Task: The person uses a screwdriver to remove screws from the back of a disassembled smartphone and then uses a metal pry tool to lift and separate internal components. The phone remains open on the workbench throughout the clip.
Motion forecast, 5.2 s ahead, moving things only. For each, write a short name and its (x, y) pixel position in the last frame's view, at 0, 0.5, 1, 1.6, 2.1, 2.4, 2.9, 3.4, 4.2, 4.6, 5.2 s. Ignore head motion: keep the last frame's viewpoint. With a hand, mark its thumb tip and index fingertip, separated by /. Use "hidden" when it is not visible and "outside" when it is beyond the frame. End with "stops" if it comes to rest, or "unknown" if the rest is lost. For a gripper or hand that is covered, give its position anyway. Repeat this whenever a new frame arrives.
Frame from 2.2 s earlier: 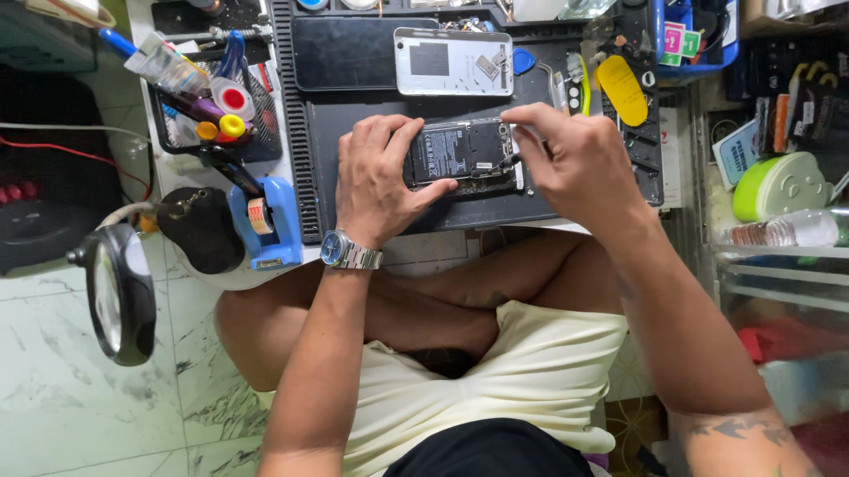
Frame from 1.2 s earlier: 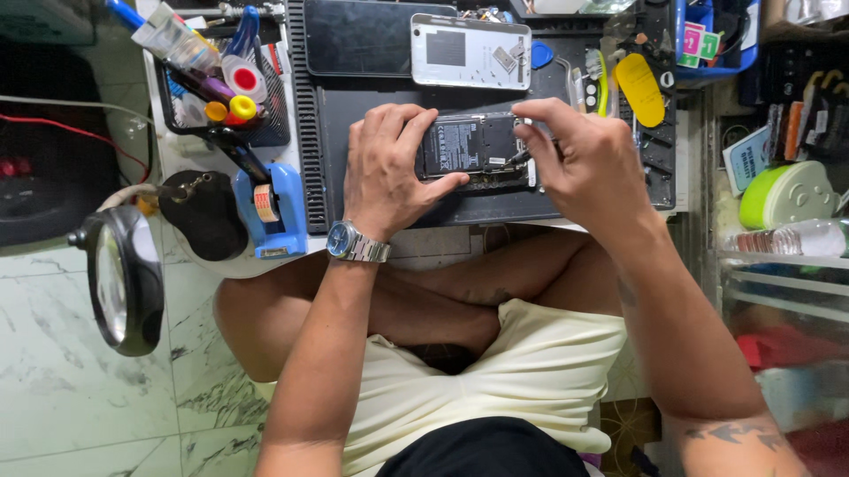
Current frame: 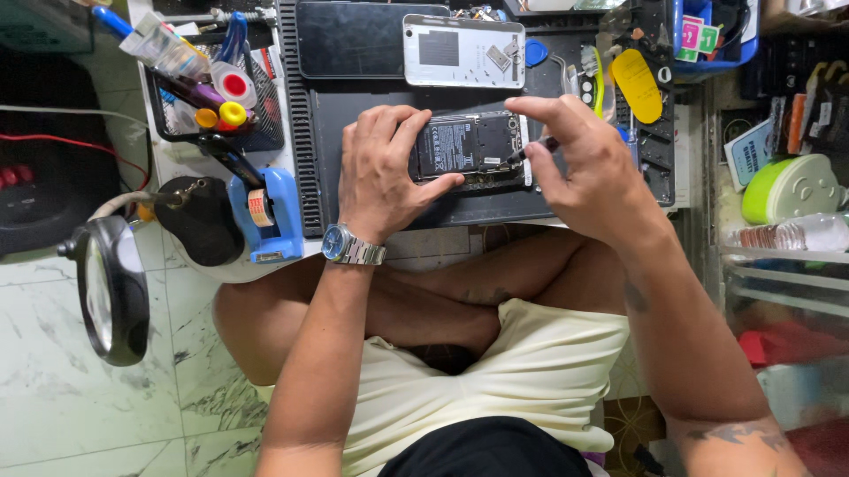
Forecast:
black and silver precision screwdriver: (541, 147) (547, 151) (548, 151) (559, 150) (550, 150) (538, 163) (548, 129) (522, 76) (501, 63) (558, 107) (564, 149)
right hand: (533, 139)/(504, 107) (532, 130)/(513, 121) (544, 136)/(527, 121) (566, 154)/(559, 123) (558, 157)/(559, 151) (552, 178)/(536, 152) (529, 131)/(520, 111) (503, 79)/(500, 62) (467, 52)/(470, 45) (535, 108)/(523, 88) (567, 159)/(561, 152)

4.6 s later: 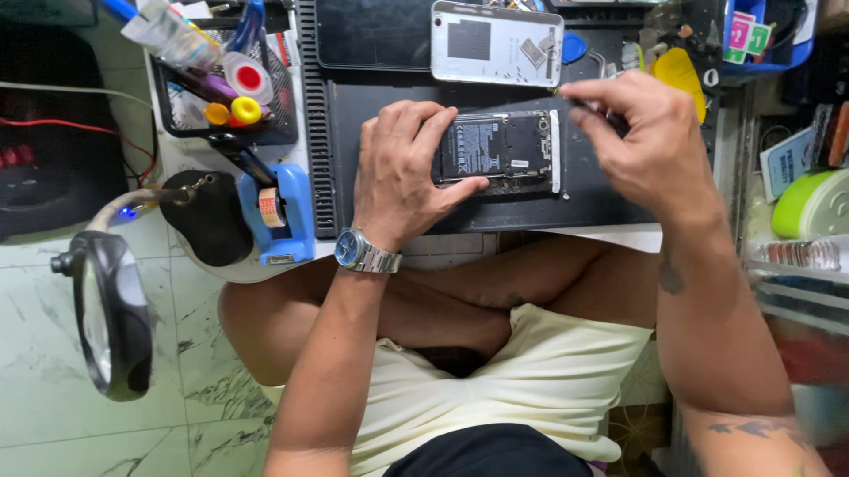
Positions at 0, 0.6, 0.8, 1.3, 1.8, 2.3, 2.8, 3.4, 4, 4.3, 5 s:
black and silver precision screwdriver: (600, 113) (602, 160) (605, 154) (617, 157) (609, 164) (603, 165) (594, 169) (591, 161) (595, 159) stops
right hand: (573, 113)/(562, 90) (605, 170)/(599, 162) (603, 161)/(614, 144) (639, 145)/(651, 122) (625, 154)/(634, 133) (610, 158)/(608, 137) (587, 166)/(584, 130) (578, 154)/(587, 118) (602, 156)/(600, 112) (602, 150)/(608, 151) (605, 158)/(597, 113)

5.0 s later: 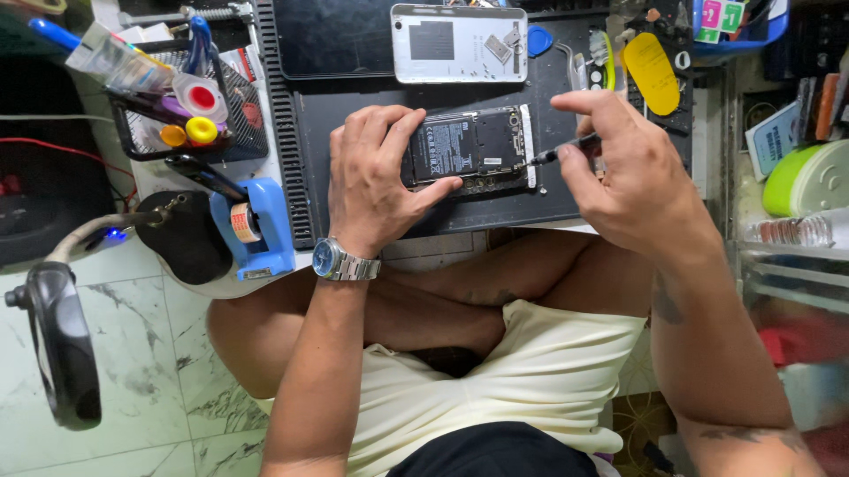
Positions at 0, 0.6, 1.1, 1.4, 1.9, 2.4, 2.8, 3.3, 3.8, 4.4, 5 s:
right hand: (567, 151)/(556, 106) (570, 135)/(558, 116) (570, 152)/(561, 101) (571, 151)/(562, 105) (562, 139)/(564, 114) (576, 134)/(567, 116) (572, 139)/(567, 110) (573, 150)/(566, 105) (562, 138)/(564, 132) (574, 152)/(569, 106) (580, 141)/(573, 125)

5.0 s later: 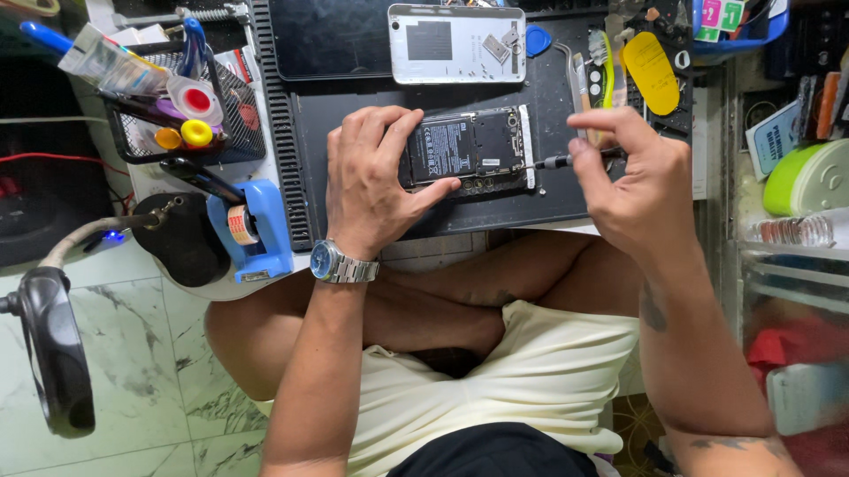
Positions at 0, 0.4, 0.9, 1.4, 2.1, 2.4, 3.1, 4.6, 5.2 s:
black and silver precision screwdriver: (569, 159) (572, 158) (598, 147) (570, 142) (546, 90) (516, 69) (558, 64) (600, 140) (598, 140)
right hand: (579, 142)/(572, 127) (582, 150)/(576, 123) (597, 145)/(611, 139) (573, 164)/(573, 137) (530, 91)/(523, 75) (482, 59)/(484, 58) (547, 69)/(534, 59) (568, 135)/(563, 117) (564, 135)/(562, 123)

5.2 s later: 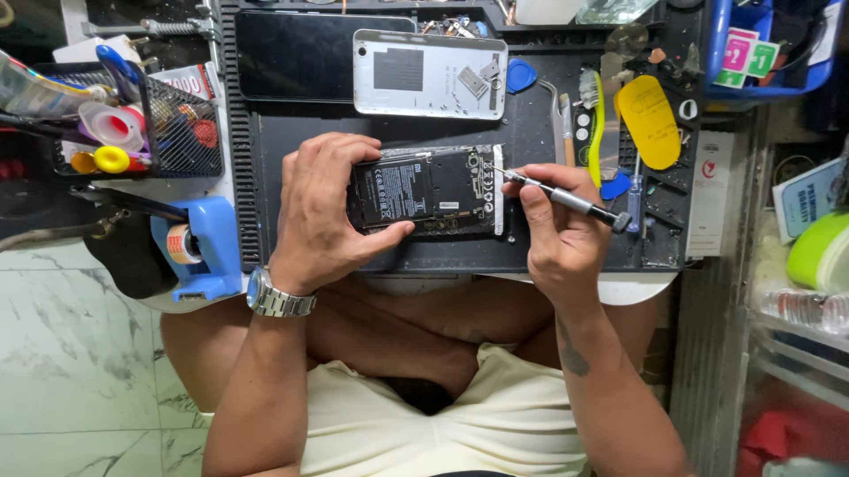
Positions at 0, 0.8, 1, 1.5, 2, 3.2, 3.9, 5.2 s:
black and silver precision screwdriver: (565, 199) (554, 211) (535, 219) (521, 223) (501, 231) (531, 210) (532, 207) (505, 217)
right hand: (528, 189)/(528, 175) (512, 201)/(506, 204) (496, 208)/(496, 205) (479, 215)/(486, 210) (462, 221)/(466, 216) (494, 193)/(507, 185) (497, 191)/(511, 181) (467, 206)/(474, 195)

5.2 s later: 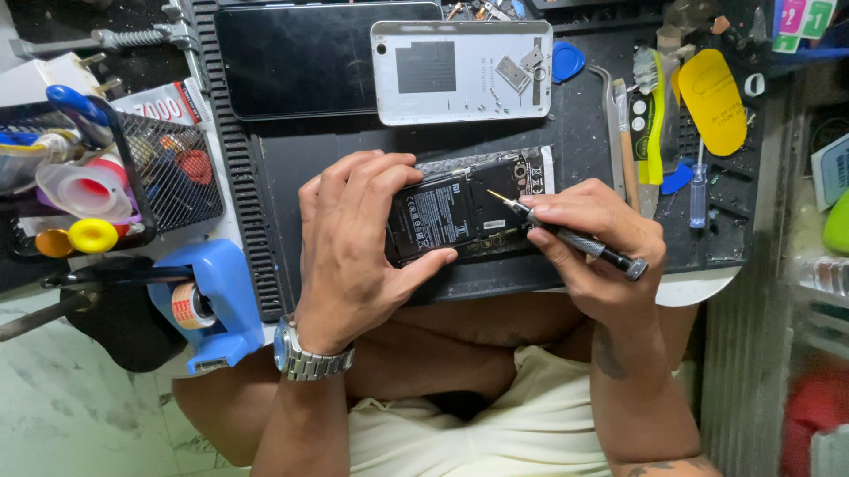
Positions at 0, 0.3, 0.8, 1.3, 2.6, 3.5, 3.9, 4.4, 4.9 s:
black and silver precision screwdriver: (570, 236) (556, 252) (618, 221) (617, 223) (564, 256) stops
curved metal tweezers: (610, 126) (610, 126) (610, 126) (610, 126) (604, 117) (592, 138) (515, 169) (495, 164) (490, 164)
opened smartphone with exposed battery: (466, 207) (467, 207) (468, 206) (468, 211) (455, 223) (454, 221) (454, 215) (461, 209) (462, 214)
left hand: (456, 249)/(416, 179) (456, 249)/(416, 179) (457, 249)/(418, 179) (454, 252)/(420, 181) (439, 266)/(413, 182) (437, 259)/(409, 184) (437, 253)/(410, 177) (442, 245)/(415, 172) (448, 251)/(415, 174)
right hand: (527, 228)/(537, 215) (516, 250)/(521, 235) (586, 206)/(598, 196) (579, 202)/(586, 199) (593, 119)/(611, 109) (598, 123)/(579, 110) (497, 161)/(496, 154) (486, 152)/(476, 148) (491, 150)/(479, 154)

